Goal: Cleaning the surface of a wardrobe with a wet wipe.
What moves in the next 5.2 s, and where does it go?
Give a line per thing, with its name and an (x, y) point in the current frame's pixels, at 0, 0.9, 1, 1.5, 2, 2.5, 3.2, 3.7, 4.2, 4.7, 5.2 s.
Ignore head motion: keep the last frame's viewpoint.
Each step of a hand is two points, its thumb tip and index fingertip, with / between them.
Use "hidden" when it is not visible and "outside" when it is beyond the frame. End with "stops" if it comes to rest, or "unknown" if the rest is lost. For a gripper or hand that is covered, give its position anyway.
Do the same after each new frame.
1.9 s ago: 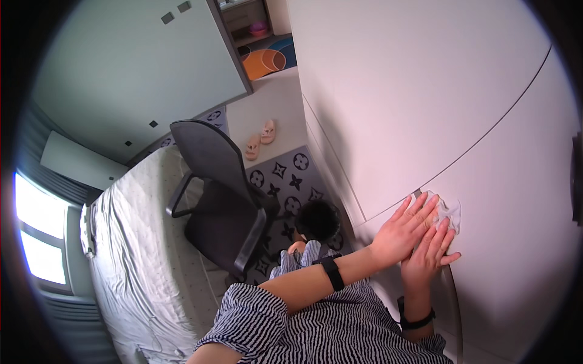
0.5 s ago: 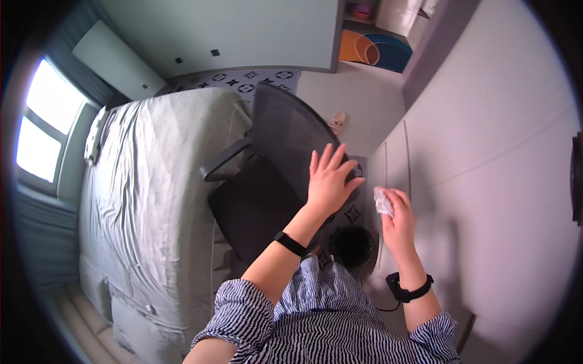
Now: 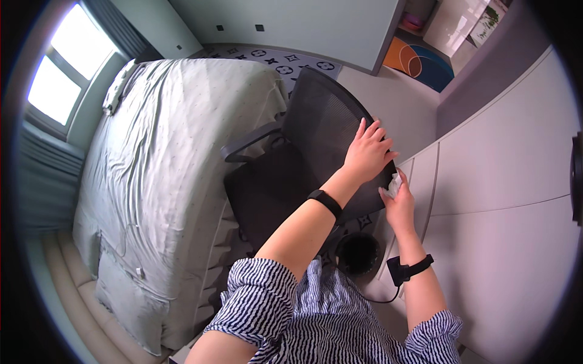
black office chair: (296, 159) (287, 179) (283, 181) (255, 224) (258, 242) (238, 256) (245, 299) (366, 349) stops
white wet wipe: (394, 185) (386, 192) (381, 195) (325, 237) (336, 260) (304, 265) (283, 278) (380, 223) (456, 161) (462, 224) (468, 311)
left hand: (395, 154)/(388, 146) (387, 165)/(380, 154) (382, 167)/(373, 160) (323, 205)/(314, 202) (335, 230)/(323, 227) (290, 234)/(285, 231) (303, 290)/(299, 273) (463, 214)/(476, 193) (451, 157)/(462, 148) (459, 218)/(474, 216) (512, 196)/(518, 203)
right hand: (382, 191)/(396, 169) (373, 202)/(387, 174) (369, 205)/(381, 177) (324, 250)/(327, 220) (334, 271)/(336, 239) (307, 276)/(303, 245) (290, 288)/(285, 279) (388, 213)/(389, 201) (454, 156)/(443, 152) (469, 229)/(464, 224) (471, 309)/(472, 317)

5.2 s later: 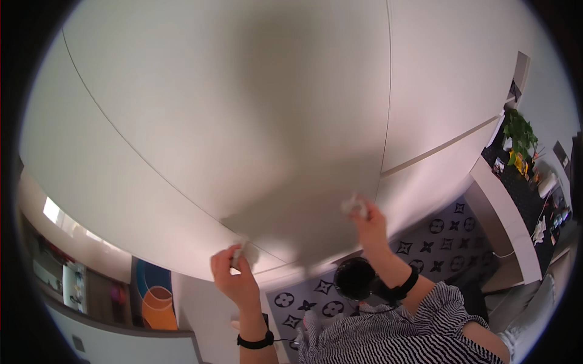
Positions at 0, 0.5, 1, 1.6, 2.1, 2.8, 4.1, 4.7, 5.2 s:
white wet wipe: (353, 207) (286, 184) (332, 157) (368, 77) (301, 98) (212, 139) hidden (213, 56) (199, 19)
white wet wipe: (240, 256) (251, 184) (174, 154) (168, 115) (122, 114) (171, 159) (136, 165) (105, 149) (142, 96)
left hand: (237, 258)/(237, 248) (255, 211)/(252, 187) (205, 179)/(170, 156) (195, 153)/(164, 116) (163, 152)/(115, 120) (193, 193)/(166, 162) (163, 192)/(132, 164) (130, 174)/(99, 151) (176, 140)/(135, 97)
right hand: (351, 209)/(355, 194) (270, 206)/(294, 171) (301, 166)/(343, 137) (337, 88)/(385, 52) (194, 170)/(161, 122) (228, 188)/(201, 147) (194, 199)/(159, 164) (198, 98)/(204, 31) (187, 51)/outside

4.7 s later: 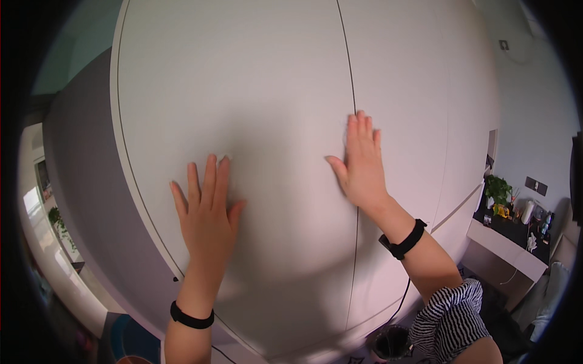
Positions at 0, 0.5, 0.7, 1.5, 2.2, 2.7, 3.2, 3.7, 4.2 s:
white wet wipe: (348, 135) (351, 109) (346, 131) hidden hidden hidden hidden hidden hidden
white wet wipe: (223, 163) (302, 137) (317, 133) (305, 141) (214, 203) (247, 287) (253, 242) (288, 271) (313, 250)
left hand: (234, 199)/(222, 159) (310, 179)/(303, 135) (325, 175)/(321, 132) (316, 185)/(309, 140) (242, 240)/(213, 202) (275, 304)/(248, 287) (276, 272)/(252, 247) (305, 298)/(287, 272) (325, 282)/(313, 254)
right hand: (324, 158)/(347, 117) (336, 125)/(360, 88) (332, 146)/(351, 106) (313, 171)/(317, 124) (242, 230)/(221, 193) (275, 297)/(252, 282) (275, 267)/(261, 240) (309, 289)/(295, 267) (320, 280)/(318, 248)

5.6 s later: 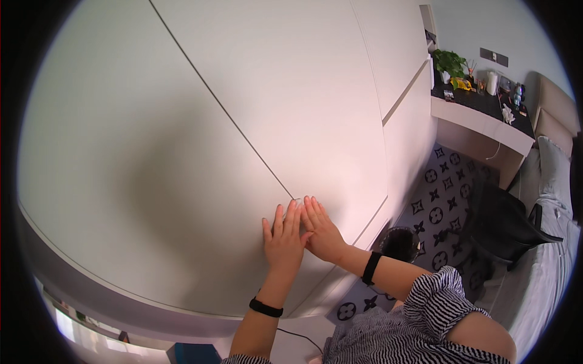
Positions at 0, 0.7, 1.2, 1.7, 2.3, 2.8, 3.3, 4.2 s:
white wet wipe: (297, 204) (289, 185) (283, 169) (316, 189) (310, 155) (324, 129) (325, 120) (358, 112)
right hand: (299, 237)/(301, 206) (306, 246)/(309, 221) (292, 196)/(302, 161) (325, 204)/(328, 172) (321, 164)/(316, 135) (337, 144)/(329, 112) (336, 144)/(330, 110) (363, 126)/(369, 92)

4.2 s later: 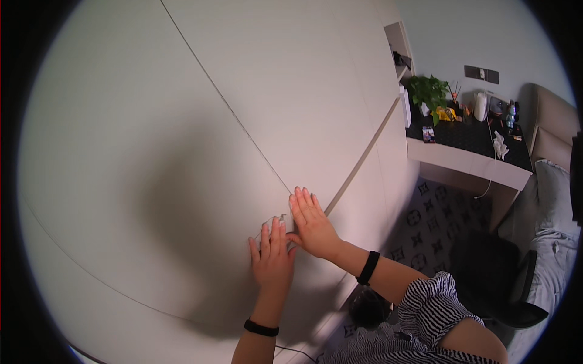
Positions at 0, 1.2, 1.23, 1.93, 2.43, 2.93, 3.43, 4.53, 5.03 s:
white wet wipe: (293, 205) (289, 236) (289, 237) (265, 226) (231, 191) (222, 125) (175, 188) (172, 218) (177, 200)
white wet wipe: (278, 222) (279, 251) (279, 251) (250, 238) (183, 207) (176, 153) (149, 202) (150, 239) (161, 230)
left hand: (292, 248)/(280, 224) (279, 272)/(275, 253) (278, 272)/(274, 253) (250, 259)/(247, 239) (189, 225)/(180, 204) (190, 167)/(177, 149) (158, 223)/(146, 200) (166, 254)/(155, 238) (180, 255)/(165, 229)
right hand: (286, 238)/(291, 197) (277, 258)/(290, 228) (276, 258)/(290, 229) (250, 248)/(267, 218) (217, 214)/(233, 181) (218, 147)/(218, 117) (182, 216)/(166, 185) (183, 246)/(162, 228) (178, 252)/(161, 212)

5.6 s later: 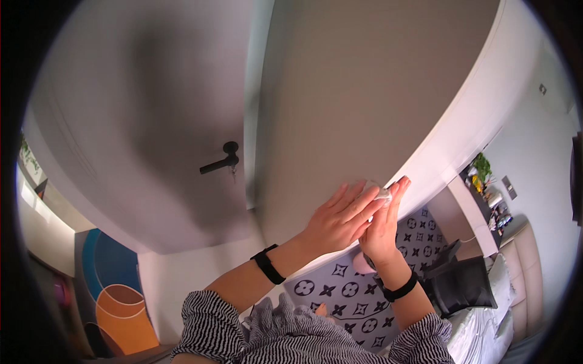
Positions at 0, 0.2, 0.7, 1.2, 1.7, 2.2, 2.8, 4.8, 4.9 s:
white wet wipe: (411, 160) (404, 167) hidden hidden hidden (379, 172) (356, 190) hidden hidden
white wet wipe: (378, 192) (389, 160) (360, 202) (371, 188) (384, 169) (367, 38) (317, 169) (310, 185) (311, 182)
left hand: (370, 223)/(376, 198) (381, 198)/(385, 157) (351, 234)/(355, 201) (362, 232)/(369, 195) (371, 214)/(374, 164) (380, 84)/(358, 34) (322, 198)/(313, 169) (314, 218)/(310, 187) (316, 213)/(312, 181)
right hand: (363, 207)/(393, 183) (373, 184)/(409, 153) (338, 220)/(364, 196) (332, 206)/(358, 180) (336, 191)/(365, 160) (349, 184)/(385, 157) (328, 200)/(354, 181) (294, 216)/(321, 187) (295, 212)/(324, 182)

